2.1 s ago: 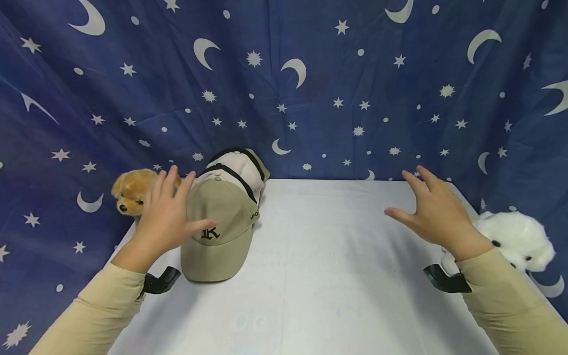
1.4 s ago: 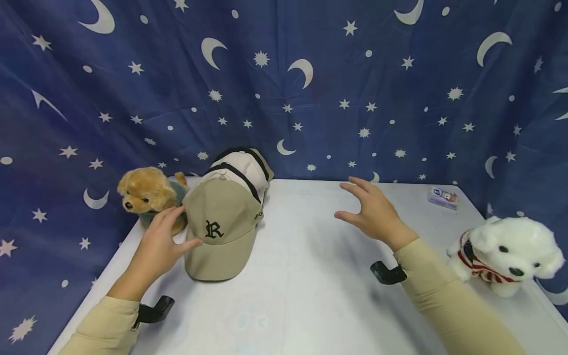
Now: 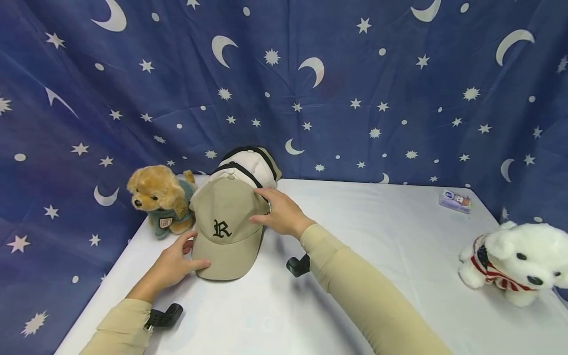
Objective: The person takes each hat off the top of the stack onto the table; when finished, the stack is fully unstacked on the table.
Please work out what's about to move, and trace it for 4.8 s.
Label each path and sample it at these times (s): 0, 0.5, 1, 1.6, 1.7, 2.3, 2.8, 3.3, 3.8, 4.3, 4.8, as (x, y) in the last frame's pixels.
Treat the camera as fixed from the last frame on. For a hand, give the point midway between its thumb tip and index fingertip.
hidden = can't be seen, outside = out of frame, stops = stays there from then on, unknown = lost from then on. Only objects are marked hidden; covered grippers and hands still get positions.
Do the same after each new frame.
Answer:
khaki cap with black gothic R: (227, 225) (227, 225) (227, 226) (227, 230) (228, 230) (229, 224) (244, 215) (283, 209) (318, 209) (343, 207) (366, 201)
left hand: (203, 246) (203, 247) (203, 248) (204, 250) (205, 251) (201, 243) (213, 236) (251, 235) (285, 232) (311, 229) (336, 223)
right hand: (251, 204) (247, 201) (240, 199) (237, 202) (238, 202) (248, 194) (272, 181) (312, 176) (344, 174) (364, 173) (386, 169)

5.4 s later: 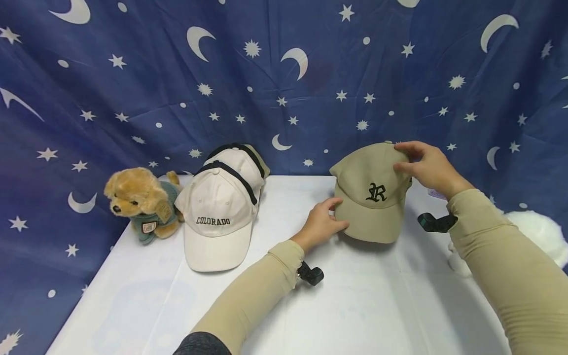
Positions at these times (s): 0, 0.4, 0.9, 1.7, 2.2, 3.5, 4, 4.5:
khaki cap with black gothic R: (373, 189) (380, 187) (387, 183) (396, 181) (400, 180) stops
left hand: (345, 211) (353, 207) (364, 204) (376, 204) (384, 206) (339, 192) (304, 205) (251, 219)
right hand: (392, 156) (399, 155) (406, 153) (413, 152) (412, 150) (381, 154) (355, 168) (314, 185)

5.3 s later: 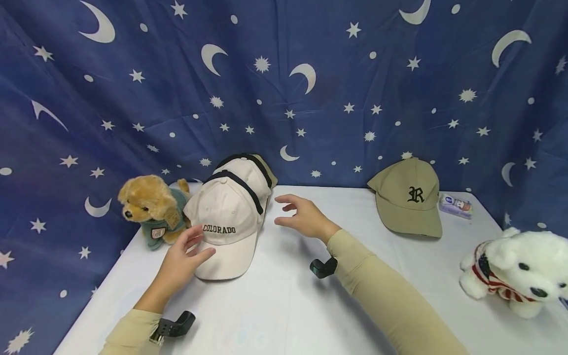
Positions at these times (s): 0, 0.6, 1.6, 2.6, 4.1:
cream COLORADO cap: (223, 225) (223, 225) (220, 228) (222, 221) (306, 205)
left hand: (207, 236) (198, 240) (197, 245) (198, 236) (278, 222)
right hand: (274, 210) (252, 210) (241, 213) (248, 203) (335, 187)

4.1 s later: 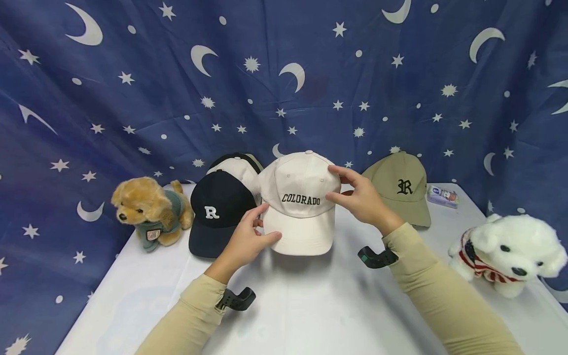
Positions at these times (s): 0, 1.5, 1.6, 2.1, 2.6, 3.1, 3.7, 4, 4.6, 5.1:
cream COLORADO cap: (300, 200) (347, 193) (348, 192) (346, 189) (344, 187) stops
left hand: (274, 218) (325, 208) (326, 207) (326, 203) (325, 201) (326, 199) (325, 203) (326, 203) (326, 204) (319, 206)
right hand: (327, 181) (371, 173) (371, 172) (368, 170) (365, 170) (365, 169) (361, 172) (365, 169) (361, 172) (371, 173)

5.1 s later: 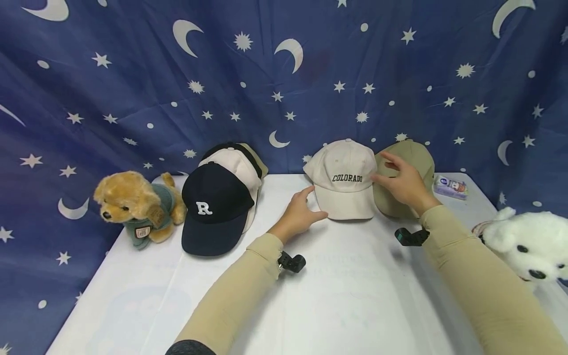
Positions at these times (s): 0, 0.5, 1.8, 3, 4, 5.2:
left hand: (319, 199) (305, 200) (209, 212) (192, 229) (194, 229) (197, 230)
right hand: (376, 164) (372, 178) (305, 201) (252, 200) (235, 199) (240, 205)

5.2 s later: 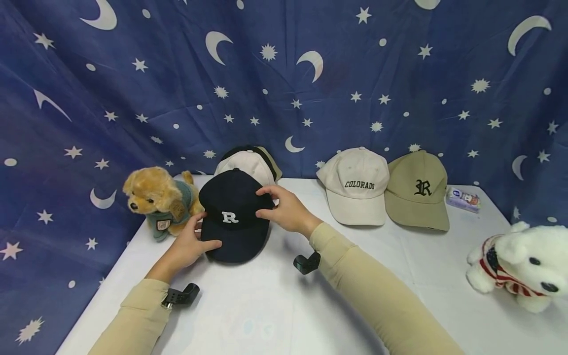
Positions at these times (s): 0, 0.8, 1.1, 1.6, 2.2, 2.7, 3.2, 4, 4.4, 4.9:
navy cap with white R: (235, 215) (251, 208) (259, 205) (274, 206) (307, 209) (341, 217) (367, 224) (410, 240) (418, 244) (427, 245)
left hand: (213, 226) (226, 225) (234, 225) (249, 229) (285, 233) (317, 241) (339, 249) (380, 263) (387, 266) (398, 267)
right hand: (256, 204) (279, 195) (289, 193) (303, 193) (332, 190) (366, 197) (394, 204) (432, 212) (441, 216) (450, 218)

